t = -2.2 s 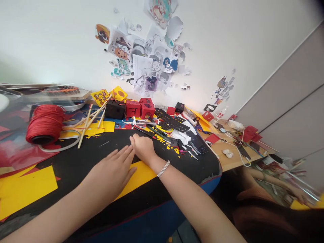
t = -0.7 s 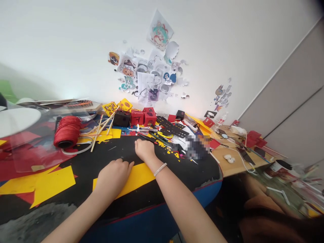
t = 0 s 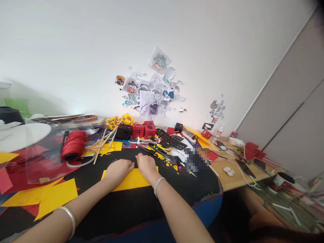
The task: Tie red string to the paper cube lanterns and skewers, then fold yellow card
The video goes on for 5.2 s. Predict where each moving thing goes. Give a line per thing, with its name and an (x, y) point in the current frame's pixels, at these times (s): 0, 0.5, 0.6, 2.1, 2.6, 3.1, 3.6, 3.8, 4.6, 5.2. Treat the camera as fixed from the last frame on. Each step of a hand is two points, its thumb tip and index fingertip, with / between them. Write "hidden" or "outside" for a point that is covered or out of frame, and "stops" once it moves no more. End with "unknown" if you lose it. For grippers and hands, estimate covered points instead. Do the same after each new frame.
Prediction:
left hand: (133, 162)/(129, 171) (131, 160)/(133, 155) (131, 156)/(133, 152) (128, 151)/(121, 144) (128, 151)/(122, 145) (127, 151)/(123, 144) (119, 151)/(119, 144) (118, 151)/(120, 144) (138, 149)/(140, 144) (123, 156)/(127, 154)

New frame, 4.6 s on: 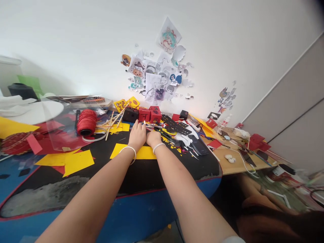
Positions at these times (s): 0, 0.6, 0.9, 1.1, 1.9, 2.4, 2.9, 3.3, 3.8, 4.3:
folded yellow card: (136, 152) (136, 152) (136, 152) (136, 152) (137, 151) (137, 152) (138, 150) (139, 146) stops
left hand: (144, 130)/(145, 126) (130, 135)/(133, 134) (129, 135)/(128, 129) (127, 134)/(124, 129) (141, 152)/(137, 140) (141, 152)/(137, 141) (141, 158)/(139, 143) (142, 159)/(138, 146) (142, 158)/(139, 145) (136, 139)/(132, 146)
right hand: (149, 137)/(149, 138) (150, 135)/(151, 136) (150, 135)/(151, 136) (150, 135)/(151, 136) (150, 135)/(151, 136) (145, 144)/(147, 138) (141, 148)/(143, 139) (136, 157)/(141, 144) (142, 139)/(144, 144) (144, 140)/(148, 146)

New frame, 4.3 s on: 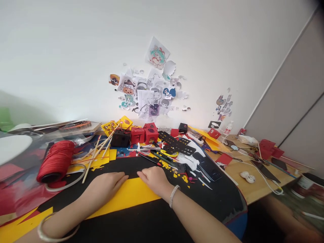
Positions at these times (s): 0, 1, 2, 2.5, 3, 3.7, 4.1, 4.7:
folded yellow card: (127, 194) (133, 200) hidden hidden (131, 193) (125, 190) (136, 156) (105, 151)
right hand: (139, 173)/(145, 180) (132, 181)/(139, 185) (129, 188)/(132, 191) (131, 188)/(141, 189) (141, 168)/(152, 174) (148, 158)/(157, 166) (162, 145)/(164, 157) (115, 175)/(117, 174)

